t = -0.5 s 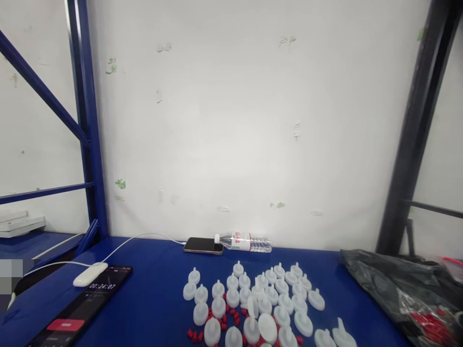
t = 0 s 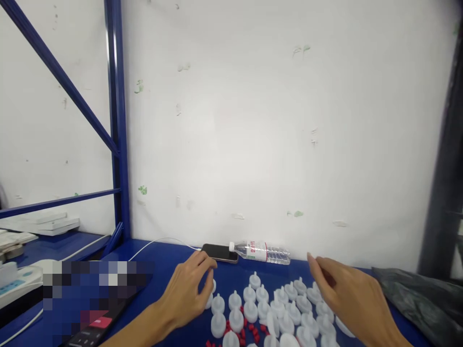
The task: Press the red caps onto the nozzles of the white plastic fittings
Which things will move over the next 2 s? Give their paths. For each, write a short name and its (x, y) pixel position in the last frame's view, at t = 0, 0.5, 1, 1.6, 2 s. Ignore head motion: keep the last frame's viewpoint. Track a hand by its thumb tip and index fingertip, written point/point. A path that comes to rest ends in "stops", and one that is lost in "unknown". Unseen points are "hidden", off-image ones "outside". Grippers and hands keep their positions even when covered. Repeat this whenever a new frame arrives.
left hand: (210, 270)/(217, 272) (203, 270)/(211, 271) (215, 319)/(228, 325) (222, 339)/(229, 340) (220, 334)/(227, 339)
right hand: (310, 257)/(326, 283) (301, 279)/(296, 272) (272, 337)/(271, 342) (276, 327)/(274, 339) (276, 327)/(273, 340)

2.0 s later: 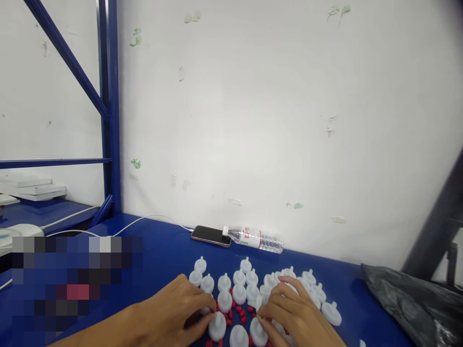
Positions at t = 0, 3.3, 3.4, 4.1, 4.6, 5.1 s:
white plastic nozzle fitting: (259, 332) hidden hidden hidden (213, 294) (209, 290)

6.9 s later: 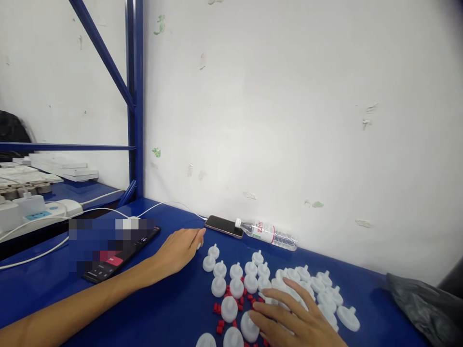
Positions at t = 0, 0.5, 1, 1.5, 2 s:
white plastic nozzle fitting: (250, 326) (250, 326) (254, 329) (260, 303) (270, 294)
left hand: (207, 240)/(202, 243) (208, 239)/(205, 238) (209, 246)/(208, 243) (212, 250)/(219, 254) (215, 313)/(222, 308)
right hand: (264, 346)/(251, 317) (265, 322)/(248, 300) (262, 337)/(258, 325) (283, 307)/(274, 311) (284, 329)/(278, 304)

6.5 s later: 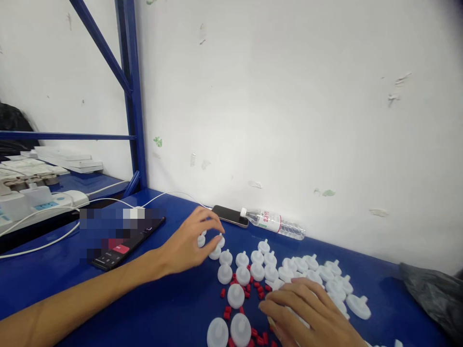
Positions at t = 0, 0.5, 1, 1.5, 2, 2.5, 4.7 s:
white plastic nozzle fitting: (236, 296) (236, 296) (236, 296) (236, 296) (239, 300) (241, 296) (216, 221)
left hand: (220, 236)/(224, 235) (224, 293)/(228, 296) (222, 298)/(222, 300) (241, 292)/(244, 290) (244, 297)/(251, 295) (242, 295)/(249, 295) (224, 230)/(218, 220)
right hand: (281, 311)/(262, 307) (278, 312)/(263, 309) (279, 309)/(266, 309) (281, 307)/(267, 310) (277, 308)/(264, 310) (279, 310)/(266, 308) (300, 315)/(278, 290)

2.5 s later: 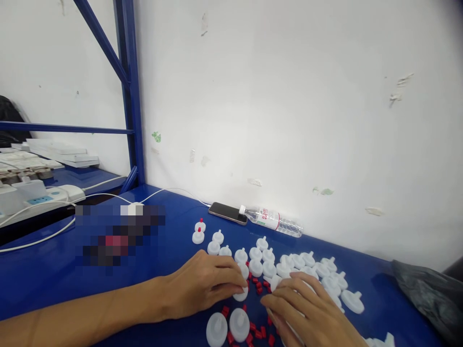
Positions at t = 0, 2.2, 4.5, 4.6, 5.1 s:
white plastic nozzle fitting: (240, 291) (216, 218) (207, 246) hidden hidden
left hand: (241, 291)/(248, 290) (224, 227)/(217, 217) (219, 239)/(215, 246) (215, 245)/(214, 249) (202, 245)/(214, 237)
right hand: (278, 305)/(265, 303) (299, 310)/(278, 286) (299, 305)/(275, 298) (297, 305)/(275, 298) (296, 305)/(274, 302)

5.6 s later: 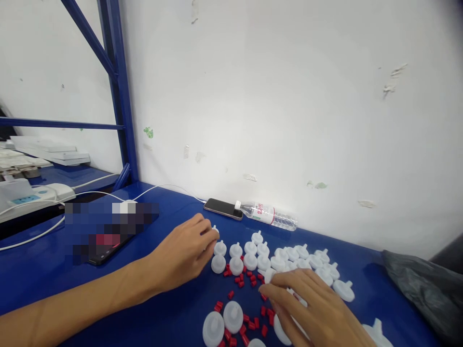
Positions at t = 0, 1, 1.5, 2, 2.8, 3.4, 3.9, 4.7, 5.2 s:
white plastic nozzle fitting: (233, 316) (236, 313) (221, 271) (224, 277) (227, 277) (228, 264) (233, 266) (243, 304) (249, 305)
white plastic nozzle fitting: (257, 343) (256, 327) (252, 299) (252, 298) (252, 298) (252, 298) (252, 298) (252, 298) hidden
small red cap: hidden hidden hidden hidden (262, 323) (262, 310) (263, 309) (259, 321) (255, 330)
left hand: (213, 242)/(215, 246) (237, 301)/(243, 309) (221, 267)/(225, 271) (224, 274)/(226, 278) (224, 287)/(230, 271) (219, 271)/(243, 263) (230, 278)/(243, 265) (246, 329)/(261, 301) outside/(263, 292)
right hand: (284, 296)/(264, 294) (265, 323)/(264, 325) (269, 301)/(254, 294) (259, 328)/(258, 328) (265, 320)/(261, 328) (279, 302)/(256, 307) (279, 307)/(252, 291) unknown

